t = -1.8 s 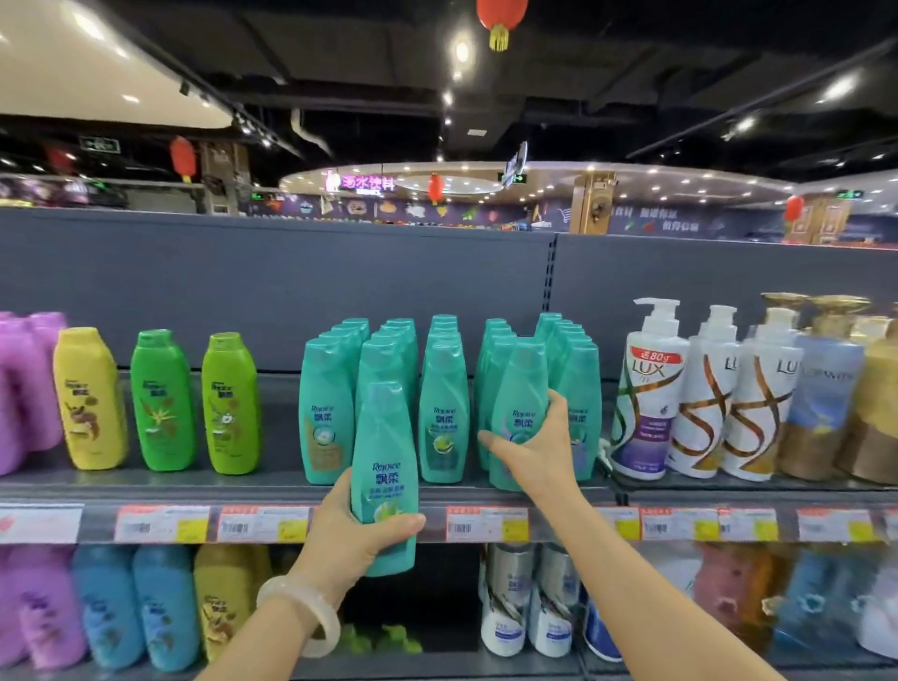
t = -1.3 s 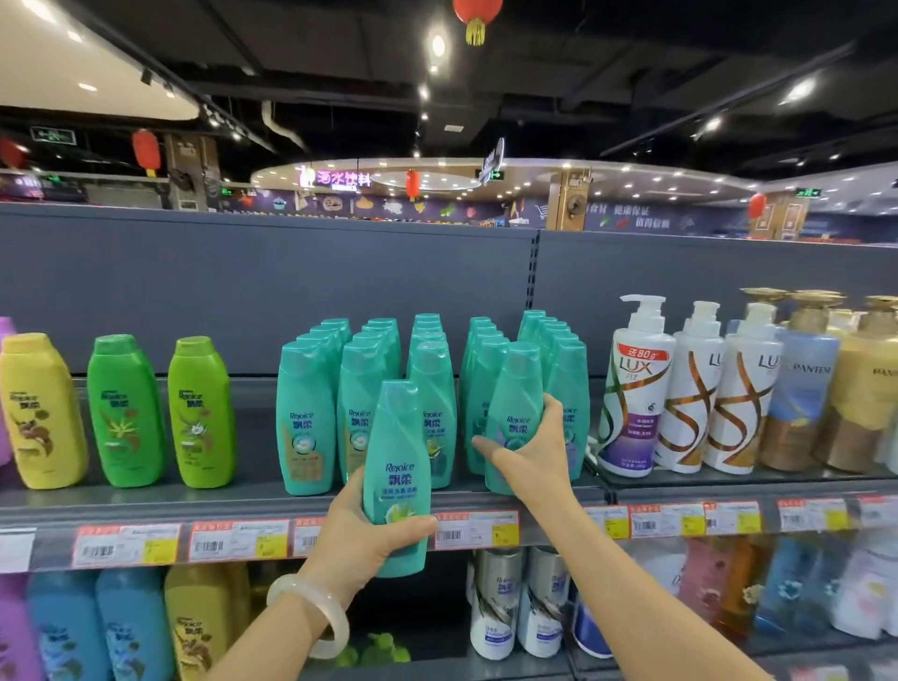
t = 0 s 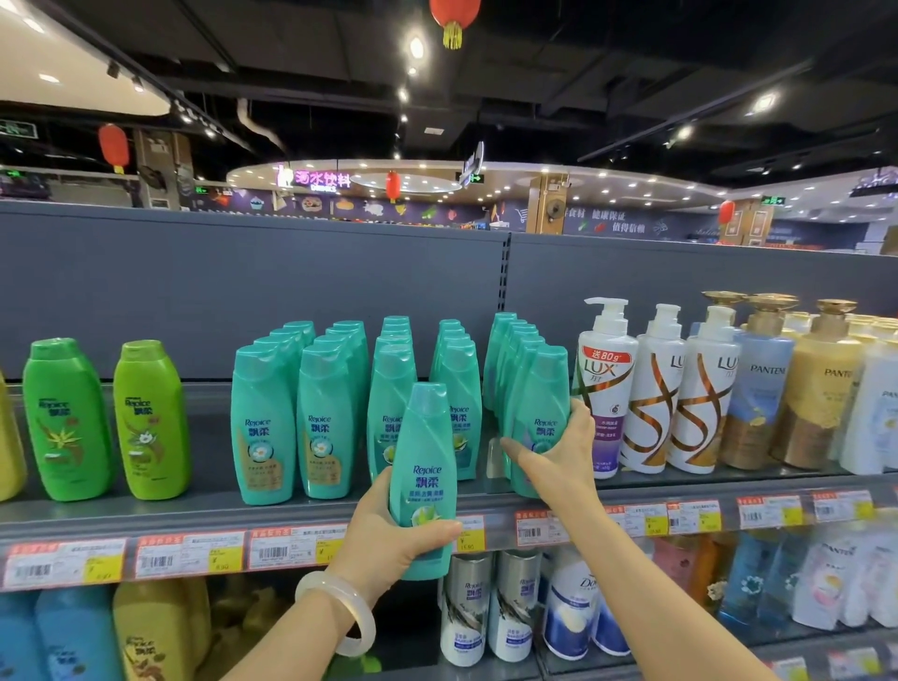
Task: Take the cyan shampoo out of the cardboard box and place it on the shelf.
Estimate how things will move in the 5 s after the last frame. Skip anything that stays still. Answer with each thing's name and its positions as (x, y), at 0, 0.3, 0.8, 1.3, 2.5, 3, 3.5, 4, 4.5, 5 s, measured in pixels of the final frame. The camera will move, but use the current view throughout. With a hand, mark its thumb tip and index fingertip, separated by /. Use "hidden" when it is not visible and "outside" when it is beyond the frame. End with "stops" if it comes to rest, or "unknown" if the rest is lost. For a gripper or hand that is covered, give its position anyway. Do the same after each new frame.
cyan shampoo bottle with lime label: (424, 479) (423, 481) (427, 480) (429, 478) (464, 415) stops
left hand: (459, 531)/(436, 475) (460, 531)/(437, 478) (464, 532)/(440, 476) (464, 528)/(443, 470) (490, 460)/(457, 430) (472, 459)/(448, 434) (466, 467)/(432, 447) (450, 468)/(438, 444) (450, 462)/(438, 442) (419, 466)/(412, 446)
right hand: (504, 439)/(555, 394) (501, 437)/(555, 393) (500, 434)/(554, 390) (497, 442)/(556, 397) (456, 429)/(470, 391) (455, 431)/(469, 399) (452, 429)/(472, 422) (438, 452)/(479, 423) (442, 452)/(467, 428) (445, 471)/(467, 422)

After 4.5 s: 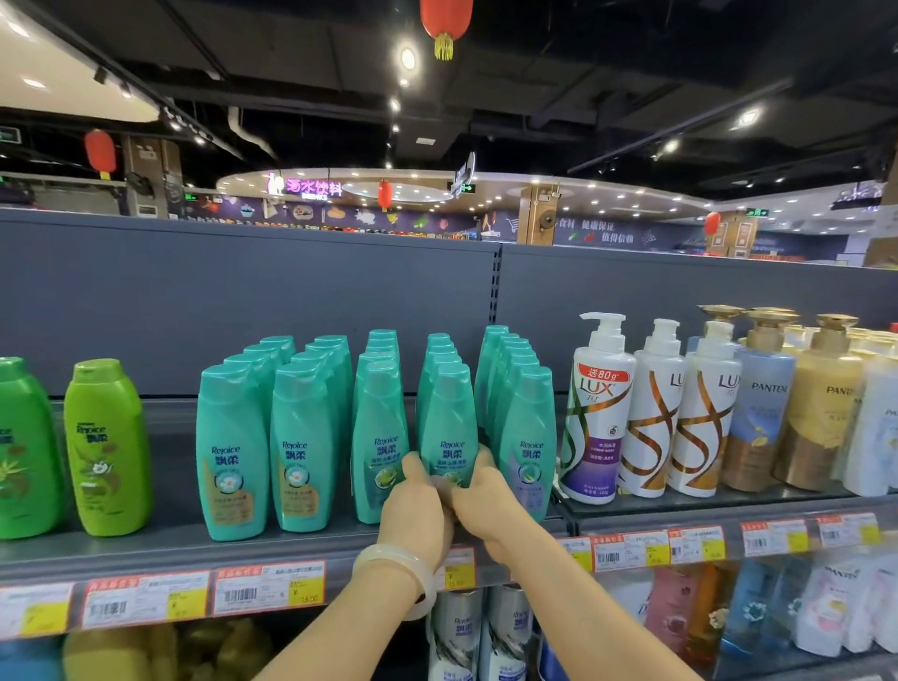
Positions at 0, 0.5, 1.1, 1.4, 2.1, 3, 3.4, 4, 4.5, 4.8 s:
left hand: (438, 487)/(425, 466) (403, 495)/(396, 472) (372, 491)/(346, 449) (369, 483)/(352, 452) (368, 483)/(347, 455) (380, 466)/(348, 427) (341, 396)/(335, 387) (468, 370)/(470, 357) stops
right hand: (429, 476)/(456, 449) (432, 501)/(456, 445) (351, 406)/(398, 397) (350, 406)/(399, 390) (346, 410)/(395, 396) (444, 371)/(475, 341) (508, 381)/(542, 361) (498, 388)/(535, 399) (502, 357)/(556, 333) (491, 361)/(538, 329)

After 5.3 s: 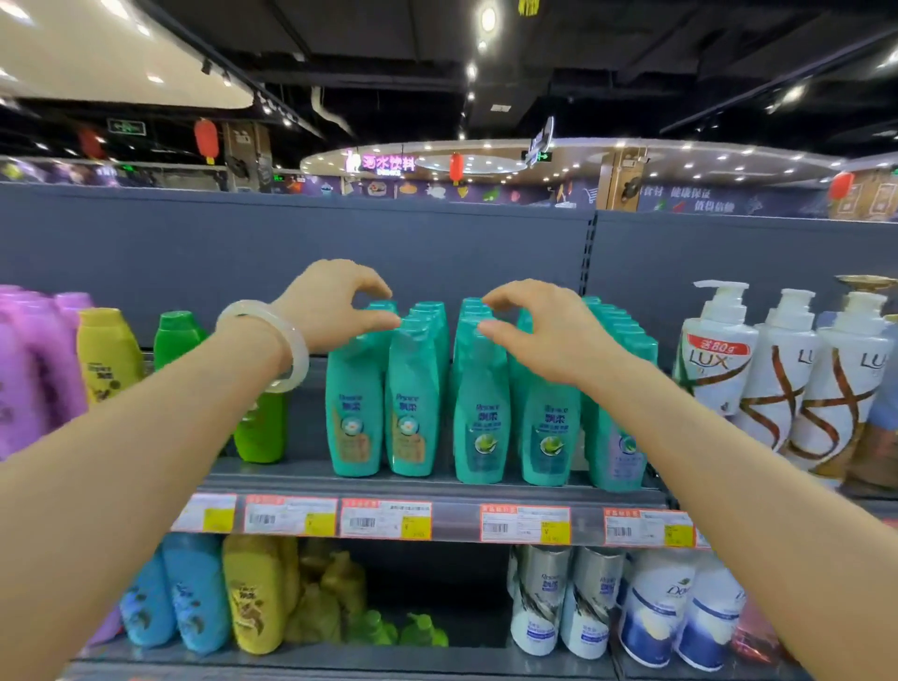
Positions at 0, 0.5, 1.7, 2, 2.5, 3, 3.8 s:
bright green shampoo bottle: (182, 368) (182, 368) (182, 368) (182, 385) (177, 390) (169, 394) (169, 393)
lime green shampoo bottle: (261, 407) (261, 407) (261, 407) (248, 388) (239, 393) (230, 397) (230, 397)
yellow shampoo bottle: (111, 372) (111, 372) (111, 372) (111, 372) (111, 372) (111, 372) (102, 390)
left hand: (401, 319)/(391, 296) (361, 346)/(365, 318) (181, 314)/(186, 293) (184, 346)/(208, 300) (189, 342)/(210, 315) (176, 337)/(200, 299) (97, 351)/(119, 321)
right hand: (478, 319)/(481, 296) (388, 350)/(409, 317) (229, 315)/(251, 287) (217, 360)/(257, 308) (229, 355)/(240, 330) (202, 339)/(238, 301) (144, 340)/(172, 317)

